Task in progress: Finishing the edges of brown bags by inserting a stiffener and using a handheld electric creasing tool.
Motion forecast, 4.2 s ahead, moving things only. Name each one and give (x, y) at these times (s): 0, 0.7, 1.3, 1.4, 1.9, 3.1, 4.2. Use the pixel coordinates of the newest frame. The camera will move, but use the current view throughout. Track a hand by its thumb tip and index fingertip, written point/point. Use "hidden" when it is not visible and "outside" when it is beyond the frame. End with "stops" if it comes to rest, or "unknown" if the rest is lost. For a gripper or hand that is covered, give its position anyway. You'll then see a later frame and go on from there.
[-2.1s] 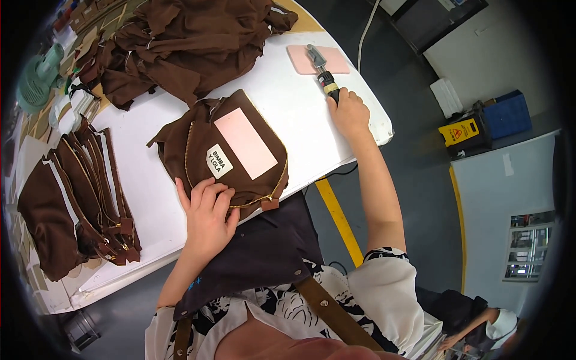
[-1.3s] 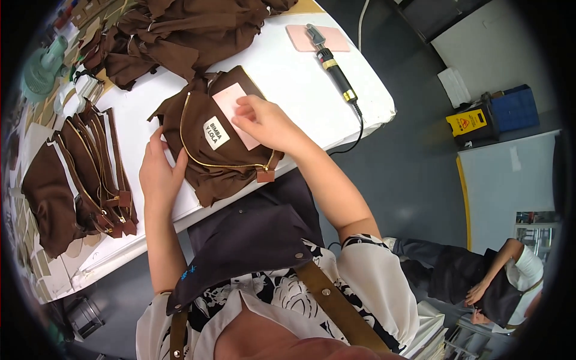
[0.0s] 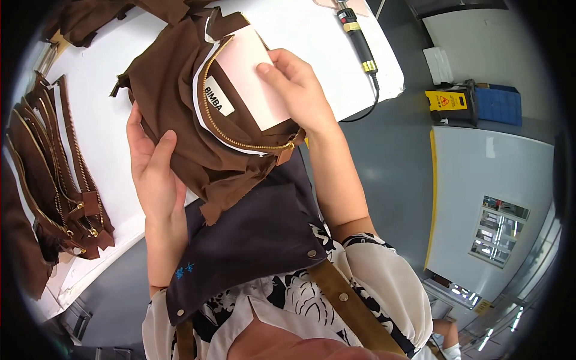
pink stiffener card: (255, 79) (277, 62) stops
left hand: (171, 131)/(147, 97) (167, 136)/(140, 100) (165, 140)/(138, 103) (164, 139)/(137, 103) (165, 139)/(136, 103) (165, 139)/(140, 102) (160, 138)/(136, 102)
right hand: (256, 66)/(252, 65) (365, 77)/(384, 68) (365, 73)/(373, 67) (365, 72)/(372, 68) (370, 70)/(373, 67) (364, 73)/(368, 69) (354, 76)/(366, 69)

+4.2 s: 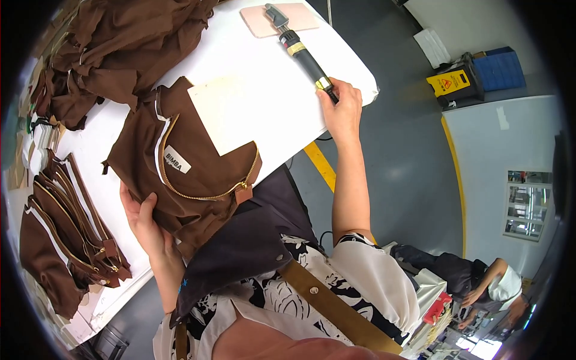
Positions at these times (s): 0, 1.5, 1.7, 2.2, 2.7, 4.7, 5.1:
pink stiffener card: (225, 114) (184, 95) (193, 95) (218, 97) stops
brown zippered bag lining: (180, 166) (154, 182) (119, 210) (44, 244) (60, 246) stops
brown zippered bag lining with barcode tag: hidden hidden hidden hidden hidden (83, 91) (158, 168)
left hand: (151, 195)/(130, 169) (125, 200)/(86, 160) (97, 213)/(58, 173) unknown
right hand: (319, 94)/(330, 82) (176, 132)/(169, 114) (188, 140)/(176, 116) (190, 127)/(183, 104) (193, 128)/(186, 107) (125, 103)/(103, 89) (183, 216)/(166, 202)

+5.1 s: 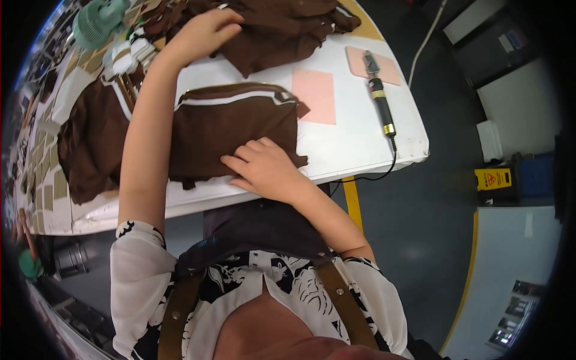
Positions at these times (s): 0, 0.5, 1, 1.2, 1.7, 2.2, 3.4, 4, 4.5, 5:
pink stiffener card: (314, 96) (314, 96) (314, 96) (314, 96) (314, 96) (314, 96) (314, 96) (314, 96) (314, 96) (327, 113)
brown zippered bag lining with barcode tag: (236, 133) (234, 149) (233, 140) (237, 137) (228, 142) (229, 147) (229, 148) (230, 148) (229, 146) (237, 144)
left hand: (236, 34)/(239, 27) (237, 205)/(249, 161) (207, 149)/(222, 136) (240, 151)/(247, 138) (245, 146)/(257, 138) (225, 145)/(231, 139) (208, 143)/(219, 119) (223, 149)/(221, 132) (229, 162)/(223, 129) (236, 163)/(234, 135)
right hand: (235, 182)/(228, 163) (277, 115)/(283, 94) (277, 163)/(285, 141) (279, 158)/(288, 130) (259, 192)/(246, 183) (277, 149)/(267, 137) (254, 157)/(260, 128) (252, 156)/(258, 125) (259, 155)/(267, 125) (318, 121)/(337, 99)

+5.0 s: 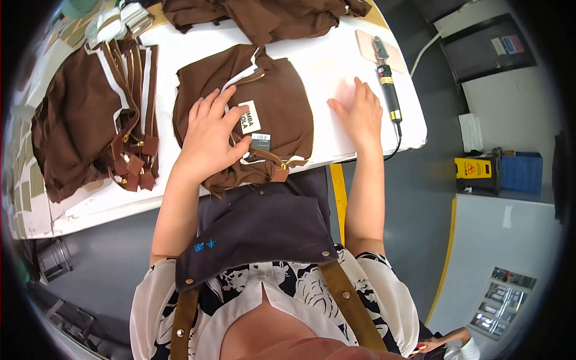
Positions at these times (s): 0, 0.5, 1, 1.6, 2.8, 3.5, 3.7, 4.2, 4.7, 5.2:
pink stiffener card: (342, 92) (329, 90) (285, 101) (286, 112) (295, 113) (276, 102) (271, 98) (275, 100) (263, 109) (285, 102)
brown zippered bag lining with barcode tag: (245, 117) (241, 119) (238, 122) (237, 122) (234, 128) (233, 128) (235, 131) (236, 128) (235, 123) (249, 114)
right hand: (328, 100)/(349, 79) (341, 85)/(344, 84) (296, 94)/(302, 95) (288, 102)/(302, 96) (301, 111)/(307, 99) (284, 96)/(285, 93) (282, 90)/(288, 90) (286, 92)/(294, 96) (287, 106)/(297, 101) (307, 107)/(300, 90)

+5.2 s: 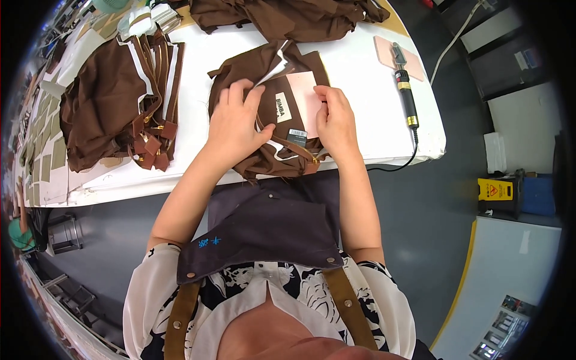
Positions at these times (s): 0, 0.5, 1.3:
pink stiffener card: (305, 103) (301, 105) (306, 91)
left hand: (266, 127)/(258, 87) (274, 146)/(276, 133) (266, 134)/(270, 92)
right hand: (325, 108)/(319, 91) (323, 114)/(314, 91) (318, 87)/(316, 72)

